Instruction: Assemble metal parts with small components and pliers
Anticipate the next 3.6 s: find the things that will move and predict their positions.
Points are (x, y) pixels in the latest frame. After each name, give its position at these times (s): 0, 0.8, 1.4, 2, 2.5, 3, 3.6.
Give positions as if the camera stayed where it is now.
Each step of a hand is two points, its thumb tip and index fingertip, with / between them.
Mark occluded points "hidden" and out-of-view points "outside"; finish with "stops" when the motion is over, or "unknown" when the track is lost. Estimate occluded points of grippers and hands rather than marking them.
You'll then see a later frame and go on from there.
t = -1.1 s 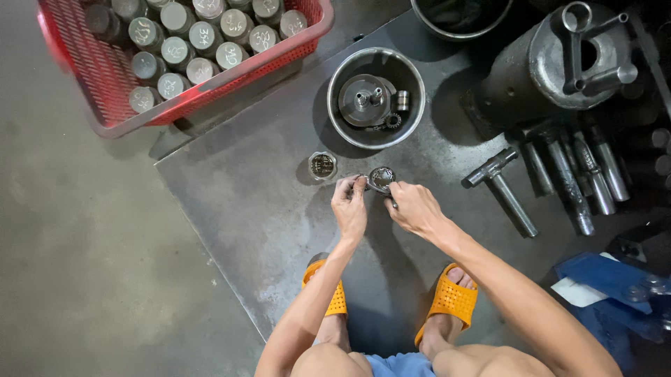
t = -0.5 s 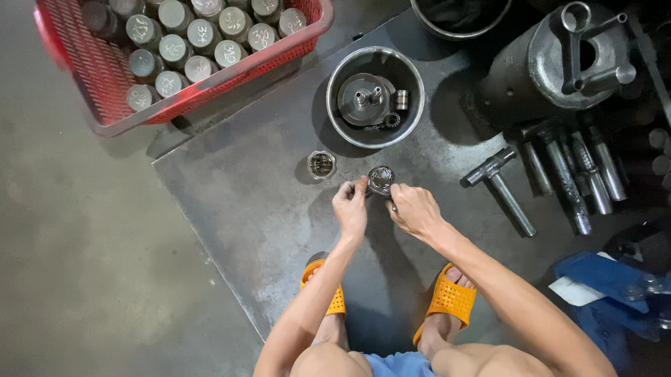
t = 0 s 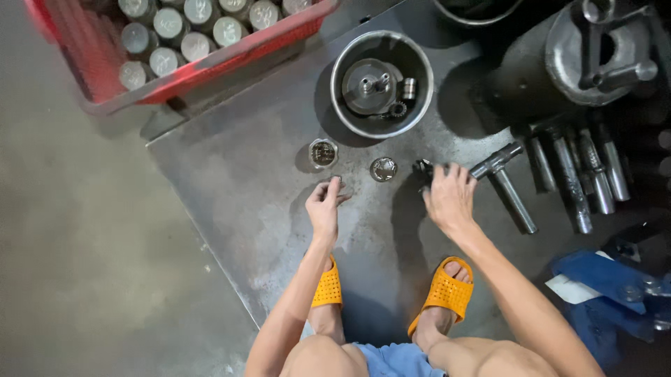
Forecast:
small metal bearing cage: (338, 184) (291, 189) (370, 176) (352, 173) (354, 177) (366, 176) (358, 177)
left hand: (336, 178)/(340, 186) (299, 198)/(300, 194) (369, 186)/(371, 175) (353, 180)/(355, 175) (355, 183)/(355, 179) (366, 185)/(367, 178) (359, 183)/(358, 179)
right hand: (428, 191)/(438, 171) (328, 209)/(330, 204) (378, 179)/(380, 171) (383, 169)/(387, 168) (381, 174)/(385, 168) (371, 182)/(374, 173) (389, 169)/(390, 166)

